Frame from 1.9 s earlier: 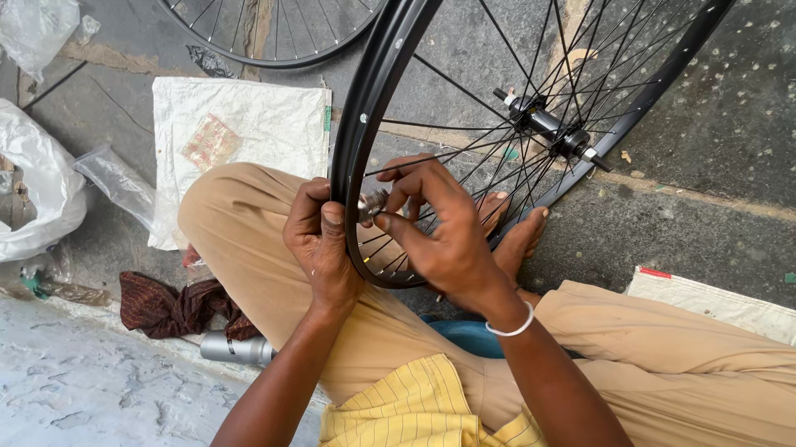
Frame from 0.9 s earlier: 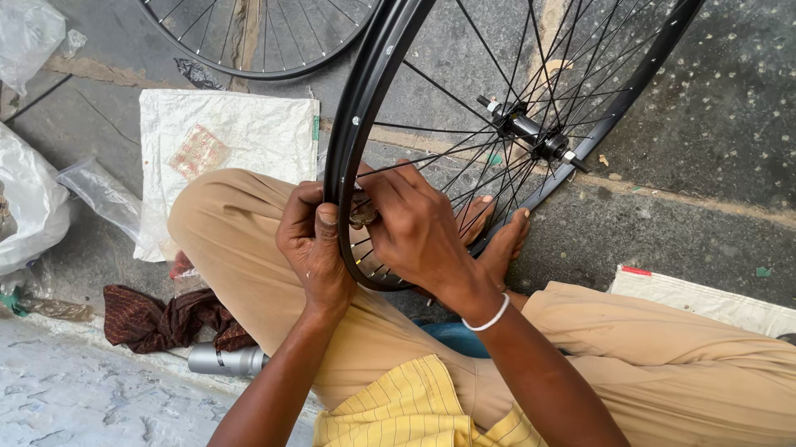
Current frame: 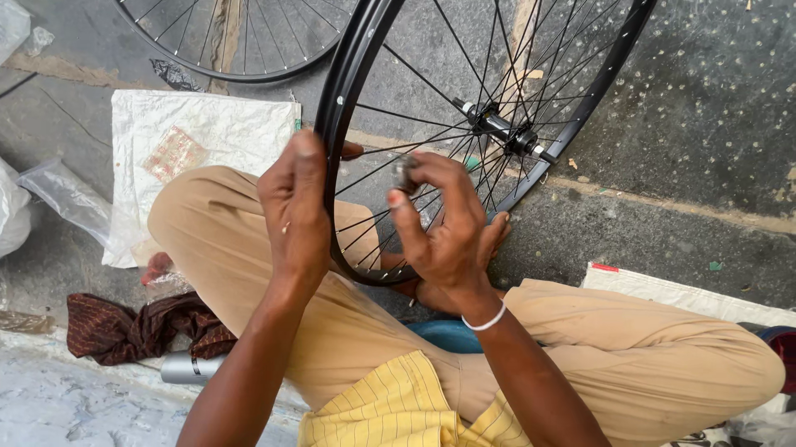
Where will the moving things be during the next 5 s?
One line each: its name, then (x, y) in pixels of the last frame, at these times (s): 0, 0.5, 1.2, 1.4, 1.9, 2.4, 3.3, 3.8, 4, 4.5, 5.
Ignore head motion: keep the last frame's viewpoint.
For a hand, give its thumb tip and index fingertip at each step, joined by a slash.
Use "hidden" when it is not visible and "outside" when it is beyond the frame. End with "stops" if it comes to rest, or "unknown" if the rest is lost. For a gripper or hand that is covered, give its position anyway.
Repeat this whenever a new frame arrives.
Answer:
black spoked bicycle wheel: (499, 128) (495, 126) (481, 126) (487, 128) (487, 130) (493, 127) (515, 139) (518, 139) stops
round metal spoke wrench: (404, 175) (363, 200) (357, 208) (354, 209) (356, 212) (355, 205) (372, 208) (348, 202) (358, 202) (354, 208) (359, 201)
left hand: (301, 148)/(347, 162) (320, 205)/(334, 196) (317, 204)/(330, 195) (319, 203)/(332, 196) (319, 205)/(336, 200) (319, 205)/(336, 202) (312, 201)/(339, 210) (312, 198)/(327, 188) (314, 198)/(329, 188) (321, 200)/(339, 191) (315, 200)/(333, 193)
right hand: (391, 198)/(408, 180) (374, 237)/(374, 187) (373, 210)/(370, 173) (357, 229)/(363, 208) (360, 234)/(354, 193) (359, 227)/(362, 206) (366, 217)/(372, 185) (358, 228)/(353, 167) (354, 215)/(368, 174) (360, 235)/(362, 176) (365, 229)/(371, 209)

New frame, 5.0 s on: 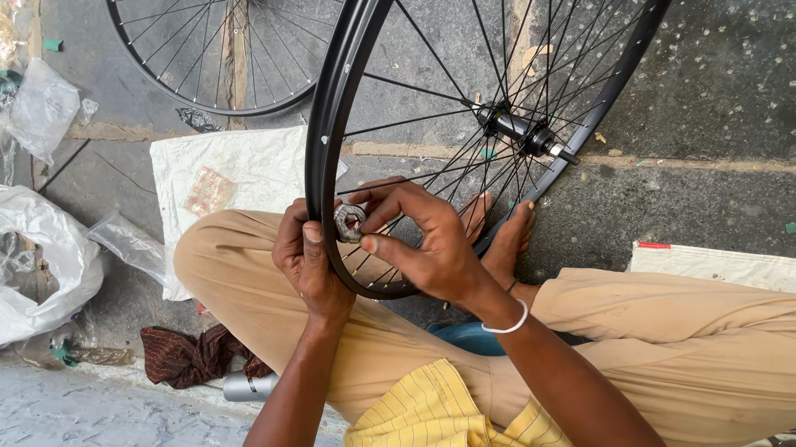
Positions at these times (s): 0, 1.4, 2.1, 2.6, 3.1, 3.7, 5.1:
black spoked bicycle wheel: (512, 128) (493, 128) (523, 132) (527, 130) (525, 134) (521, 128) (512, 131)
round metal spoke wrench: (350, 222) (396, 212) (369, 238) (368, 235) (368, 239) (363, 234) (348, 205)
left hand: (309, 228)/(331, 216) (296, 177)/(332, 202) (328, 236)/(353, 231) (328, 233)/(353, 230) (329, 236)/(351, 229) (324, 232)/(346, 226) (313, 208)/(328, 205)
right hand: (360, 248)/(361, 229) (388, 227)/(405, 207) (396, 242)/(383, 177) (377, 264)/(369, 245) (393, 239)/(378, 178) (377, 255)/(376, 230) (360, 223)/(362, 198)

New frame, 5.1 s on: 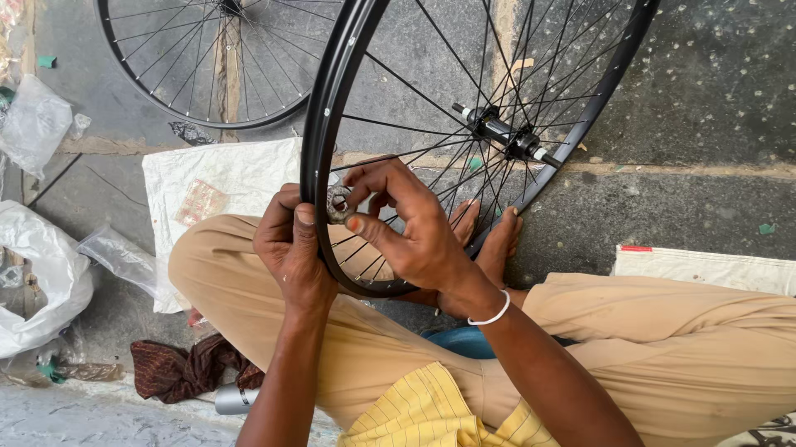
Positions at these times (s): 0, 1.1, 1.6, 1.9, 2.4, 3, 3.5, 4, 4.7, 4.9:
left hand: (305, 205)/(320, 204) (298, 203)/(321, 195) (302, 203)/(321, 198) (311, 210)/(332, 199) (304, 200)/(327, 197) (304, 202)/(325, 199) (314, 210)/(330, 197) (308, 210)/(321, 195) (310, 207)/(323, 198) (311, 212)/(335, 196)
right hand: (351, 221)/(354, 197) (341, 224)/(357, 216) (350, 217)/(353, 195) (335, 218)/(353, 202) (346, 218)/(360, 211) (348, 212)/(353, 200) (356, 224)/(363, 212) (356, 212)/(351, 195) (352, 216)/(352, 201) (350, 219)/(357, 209)

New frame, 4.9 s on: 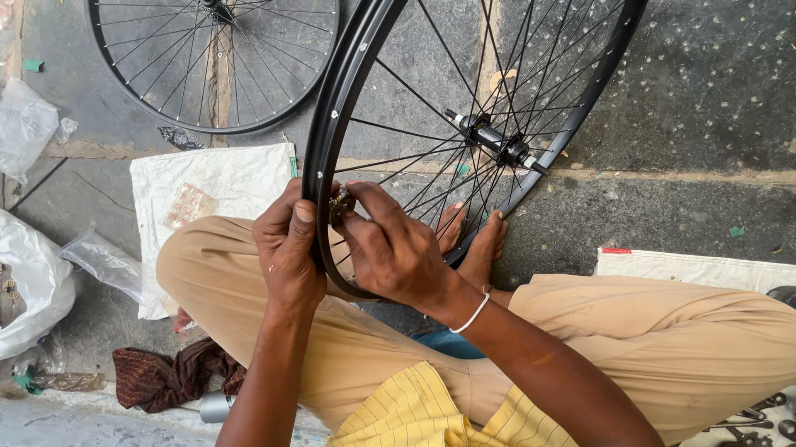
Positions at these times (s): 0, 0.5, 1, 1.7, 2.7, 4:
black spoked bicycle wheel: (491, 139) (492, 134) (493, 136) (473, 145) (473, 134) (468, 143)
round metal spoke wrench: (340, 205) (340, 210) (341, 201) (394, 199) (334, 224) (335, 238)
left hand: (307, 206)/(330, 192) (304, 195)/(320, 186) (313, 203)/(329, 197) (297, 180)/(327, 206) (296, 224)/(312, 206) (282, 210)/(313, 207)
right hand: (345, 213)/(352, 202) (350, 210)/(350, 198) (347, 222)/(359, 210) (383, 216)/(411, 187) (339, 261)/(327, 213) (333, 255)/(339, 228)

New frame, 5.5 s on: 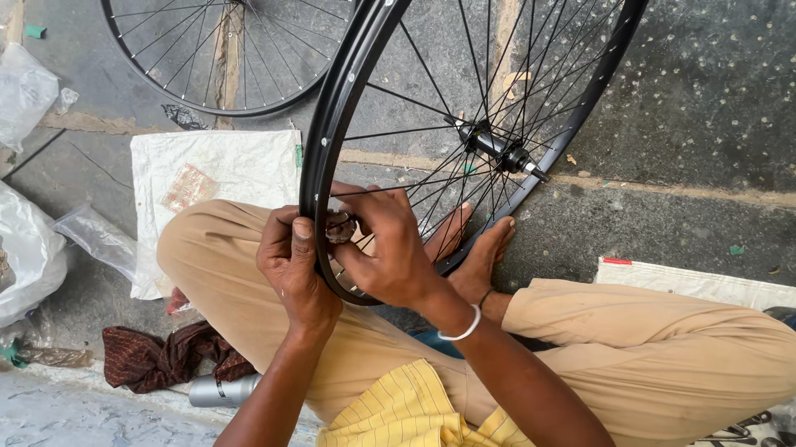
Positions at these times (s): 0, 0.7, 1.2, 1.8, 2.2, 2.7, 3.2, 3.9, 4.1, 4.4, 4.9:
round metal spoke wrench: (340, 226) (342, 223) (337, 222) (374, 235) (361, 236) (353, 234) (350, 233) (348, 232) (340, 228) (345, 232) (346, 213)
left hand: (300, 222)/(314, 221) (303, 221)/(316, 218) (299, 217)/(314, 212) (325, 229)/(329, 250) (323, 227)/(334, 221) (318, 222)/(332, 217) (316, 223)/(330, 221) (312, 226)/(331, 227) (306, 218)/(326, 227) (277, 226)/(313, 210) (292, 219)/(321, 228)
right hand: (348, 242)/(344, 204) (352, 233)/(342, 196) (342, 255)/(336, 212) (373, 248)/(378, 216) (365, 239)/(368, 196) (362, 260)/(354, 235) (361, 236)/(367, 176) (356, 240)/(349, 196) (350, 250)/(354, 231) (341, 256)/(345, 226) (344, 227)/(339, 194)

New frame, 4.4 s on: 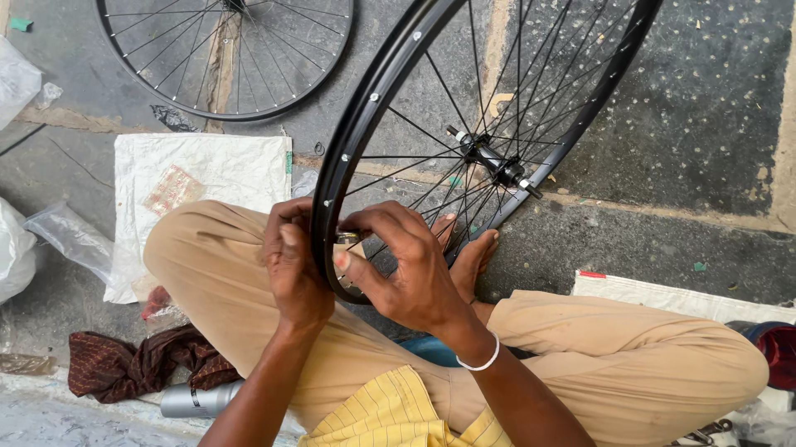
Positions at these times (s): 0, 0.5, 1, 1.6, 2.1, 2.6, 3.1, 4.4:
round metal spoke wrench: (348, 236) (351, 217) (337, 230) (336, 231) (340, 226) (338, 231) (341, 219) (345, 223)
left hand: (282, 226)/(316, 213) (296, 220)/(321, 232) (300, 226)/(312, 233) (302, 226)/(312, 225) (305, 230)/(316, 214) (306, 230)/(325, 216) (302, 217)/(319, 212) (312, 222)/(328, 213)
right hand: (343, 259)/(347, 230) (348, 230)/(345, 198) (345, 234)/(334, 214) (340, 266)/(329, 216) (348, 249)/(352, 231) (329, 235)/(346, 217) (344, 229)/(356, 223) (351, 241)/(367, 237)

